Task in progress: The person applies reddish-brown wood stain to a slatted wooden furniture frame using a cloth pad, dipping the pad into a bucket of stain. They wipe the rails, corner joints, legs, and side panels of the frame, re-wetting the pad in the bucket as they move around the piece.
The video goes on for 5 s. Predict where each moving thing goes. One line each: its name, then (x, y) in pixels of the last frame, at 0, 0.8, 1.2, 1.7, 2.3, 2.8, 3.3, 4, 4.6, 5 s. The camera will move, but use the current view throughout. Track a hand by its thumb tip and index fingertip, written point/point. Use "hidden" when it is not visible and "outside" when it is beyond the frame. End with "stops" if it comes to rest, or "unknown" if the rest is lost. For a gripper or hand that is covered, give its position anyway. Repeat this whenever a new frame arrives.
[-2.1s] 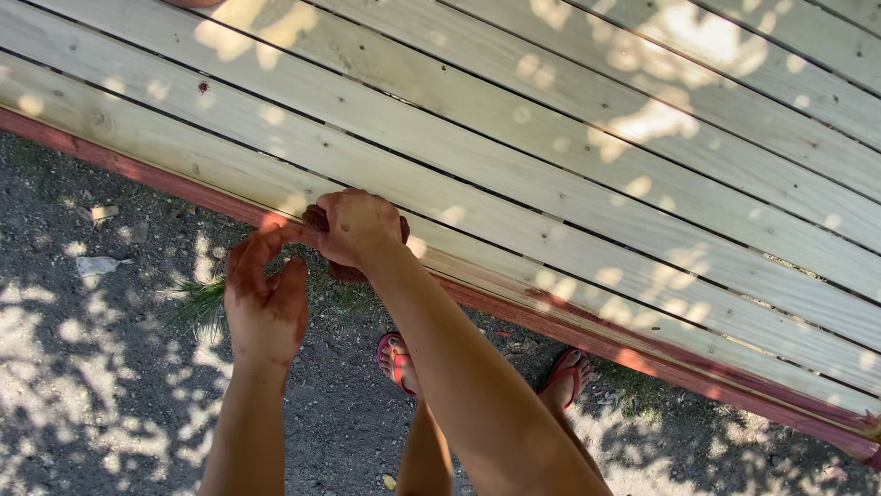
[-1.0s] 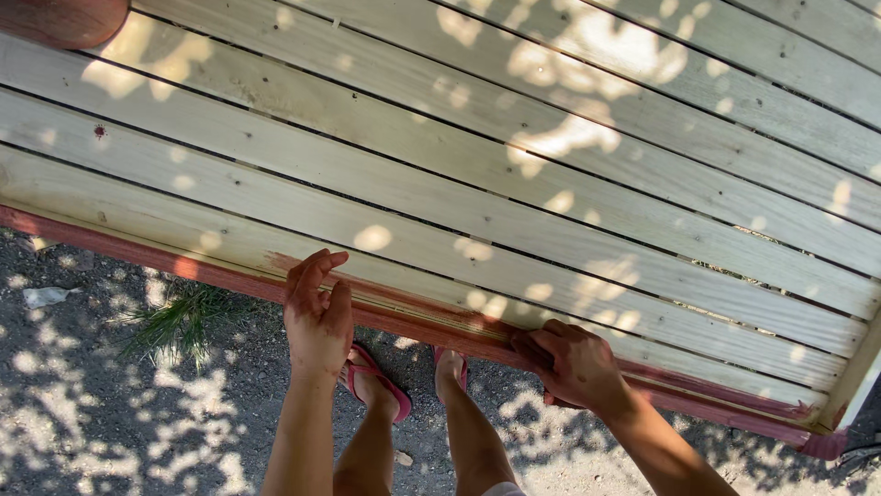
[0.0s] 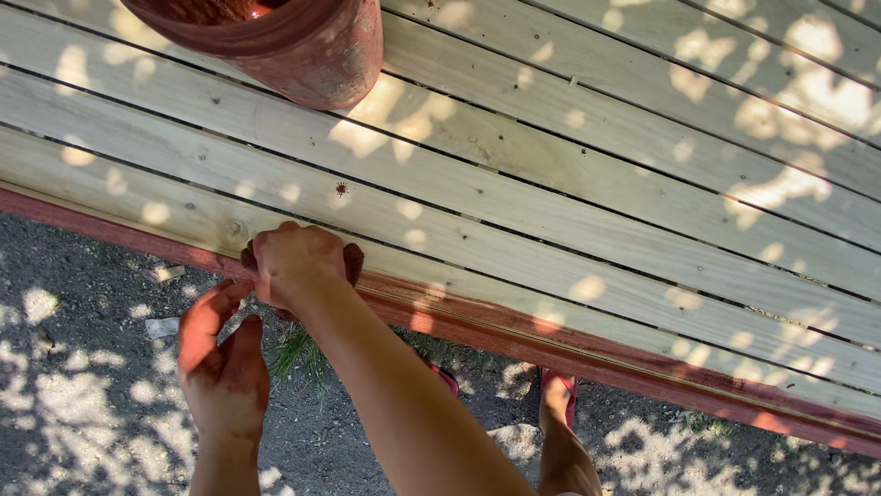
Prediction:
stain-soaked cloth pad: (296, 265) (613, 379) (800, 433) (572, 367) (223, 234) (359, 275) (443, 317) (253, 253) (331, 270) (330, 273)
left hand: (251, 318)/(243, 284) (468, 306)/(476, 281) (518, 309)/(527, 283) (403, 314)/(406, 288) (162, 341)/(158, 309) (205, 308)/(201, 278) (241, 277)/(219, 275) (169, 299)/(132, 283) (231, 237)/(230, 228) (319, 268)/(332, 248)
right hand: (260, 280)/(266, 258) (604, 391)/(594, 359) (780, 445)/(776, 411) (565, 379)/(577, 360) (180, 225)/(211, 209) (346, 285)/(361, 264) (434, 319)/(433, 302) (249, 265)/(243, 229) (317, 273)/(334, 249) (322, 281)/(338, 249)

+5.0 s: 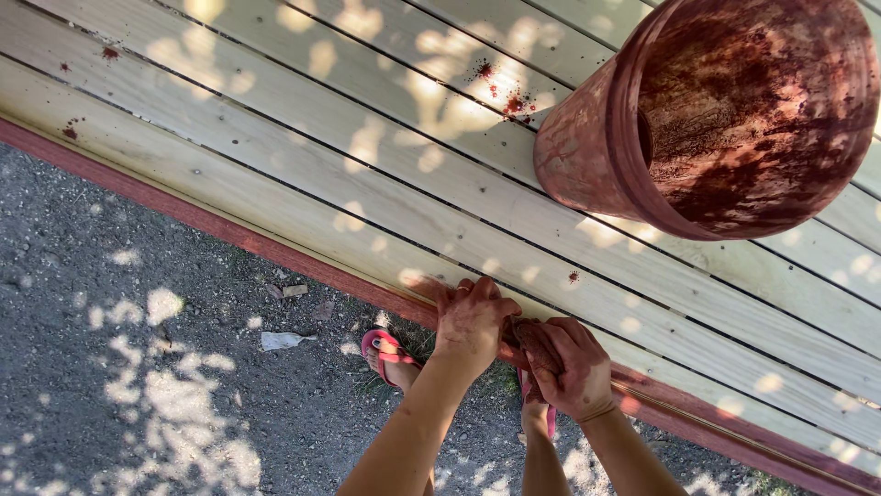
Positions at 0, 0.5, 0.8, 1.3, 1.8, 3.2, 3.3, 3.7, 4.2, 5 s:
stain-soaked cloth pad: (534, 347) (531, 354) (532, 354) (529, 353) (529, 354) (537, 349) (545, 351) (423, 293) (270, 225) (517, 320)
left hand: (501, 332)/(512, 313) (493, 322)/(497, 313) (493, 318)/(496, 319) (499, 304)/(501, 303) (492, 313)/(501, 307) (440, 282)/(453, 264) (390, 276)/(396, 256) (265, 284)/(261, 261) (223, 307)/(215, 283) (257, 295)/(251, 275)
right hand: (530, 356)/(539, 324) (527, 358)/(534, 328) (524, 359)/(533, 327) (523, 361)/(532, 328) (522, 363)/(531, 328) (529, 370)/(545, 330) (536, 369)/(550, 323) (418, 301)/(411, 264) (243, 217)/(247, 187) (506, 321)/(507, 292)

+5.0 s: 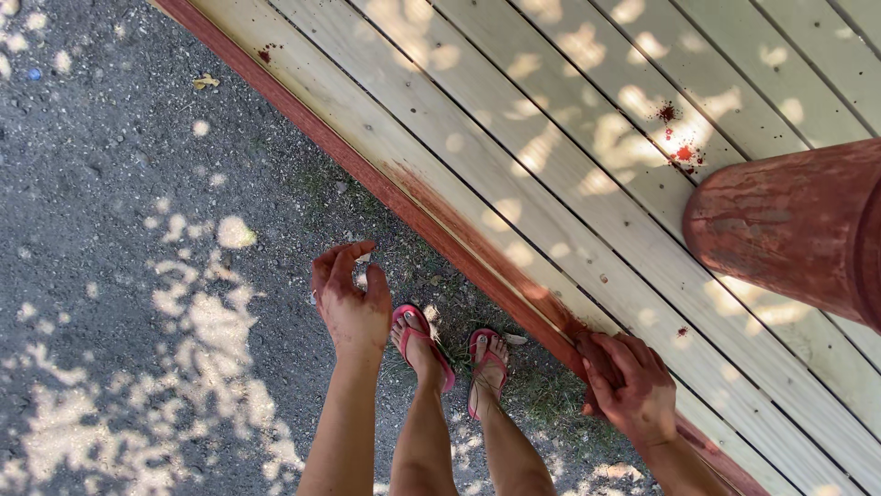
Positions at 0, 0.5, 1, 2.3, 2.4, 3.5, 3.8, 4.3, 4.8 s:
stain-soaked cloth pad: (600, 364) (395, 198) (178, 9) (204, 34) (208, 35) (307, 122) (243, 50) (213, 50) (437, 256)
left hand: (371, 268)/(369, 247) (295, 175)/(291, 147) (186, 138)/(181, 110) (184, 112)/(176, 84) (184, 107)/(174, 77) (190, 97)/(185, 72) (176, 110)/(168, 86) (159, 108)/(152, 82) (306, 190)/(311, 166)
right hand: (588, 361)/(597, 334) (388, 199)/(392, 168) outside (181, 9)/outside (189, 25)/(198, 0) (286, 125)/(285, 95) (229, 87)/(231, 26) (195, 65)/(175, 23) (421, 298)/(413, 252)

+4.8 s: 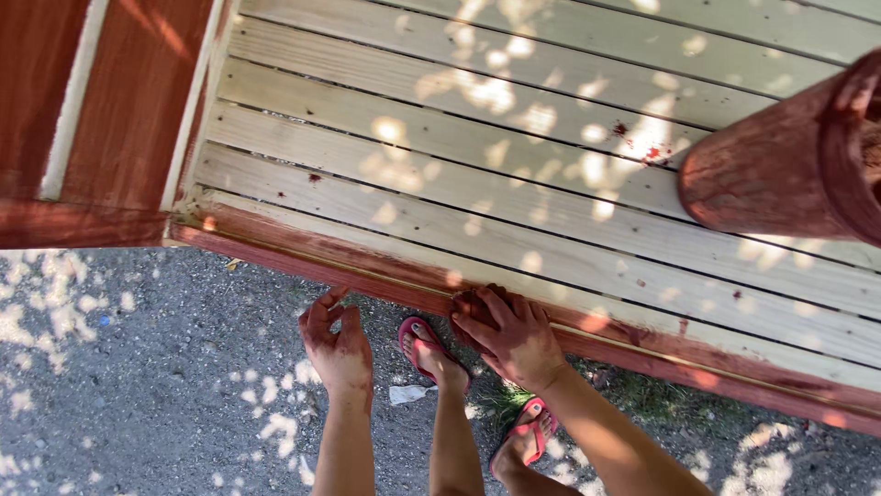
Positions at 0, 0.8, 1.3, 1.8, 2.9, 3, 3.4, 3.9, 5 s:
stain-soaked cloth pad: (476, 311) outside (631, 376) (334, 283) (223, 215) (204, 202) (193, 323) (330, 271) (688, 180)
left hand: (349, 311)/(344, 291) (557, 345)/(562, 327) (473, 323)/(476, 307) (260, 285)/(259, 264) (164, 301)/(160, 279) (149, 310)/(143, 287) (109, 331)/(103, 309) (223, 284)/(260, 244) (708, 161)/(648, 148)
right hand: (480, 353)/(455, 318) outside (598, 379)/(664, 367) (302, 291)/(358, 259) (226, 193)/(248, 160) (205, 176)/(223, 153) (199, 292)/(213, 273) (334, 247)/(394, 223) (739, 232)/(760, 204)

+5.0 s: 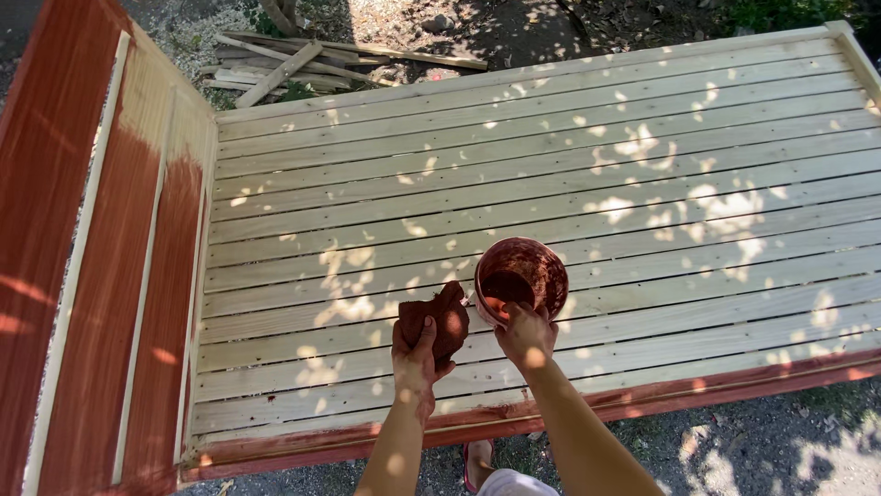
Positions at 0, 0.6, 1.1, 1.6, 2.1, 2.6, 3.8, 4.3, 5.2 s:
stain-soaked cloth pad: (435, 325) (333, 334) (227, 366) (319, 364) (314, 359) (299, 375) (333, 372) (341, 372) (342, 371)
red stain bucket: (522, 282) (427, 290) (320, 351) (334, 366) (329, 368) (320, 371) (321, 380) (317, 377) (310, 375)
left hand: (430, 319)/(419, 314) (322, 333)/(317, 333) (220, 372)/(220, 360) (323, 364)/(303, 351) (323, 358)/(314, 356) (280, 376)/(275, 360) (255, 390)/(248, 367) stops
right hand: (501, 325)/(505, 306) (427, 342)/(413, 329) (315, 410)/(311, 401) (339, 426)/(338, 397) (354, 369)/(351, 357) (319, 366)/(309, 360) (313, 399)/(332, 368) (313, 381)/(345, 365) (325, 401)/(324, 383)

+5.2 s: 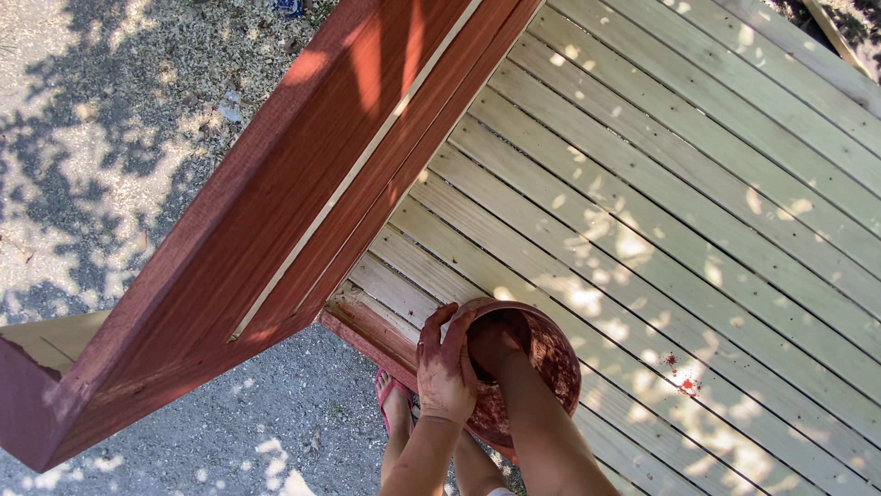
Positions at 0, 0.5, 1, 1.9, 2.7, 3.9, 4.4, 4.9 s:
stain-soaked cloth pad: (496, 335) (496, 333) (499, 328) (505, 334) (522, 339) stops
red stain bucket: (518, 369) (518, 367) (518, 368) (508, 350) stops
left hand: (461, 344)/(470, 309) (461, 341)/(469, 309) (463, 337)/(473, 305) (452, 320)/(464, 306) (485, 290)/(491, 295) (485, 287)/(492, 304) (498, 298)/(521, 302) (493, 301)/(506, 297)
right hand: (464, 350)/(467, 326) (474, 320)/(490, 336) (476, 331)/(486, 332) (529, 349)/(530, 329) (557, 341)/(541, 325) (533, 310)/(523, 299) (529, 315)/(532, 309) (498, 318)/(518, 303)

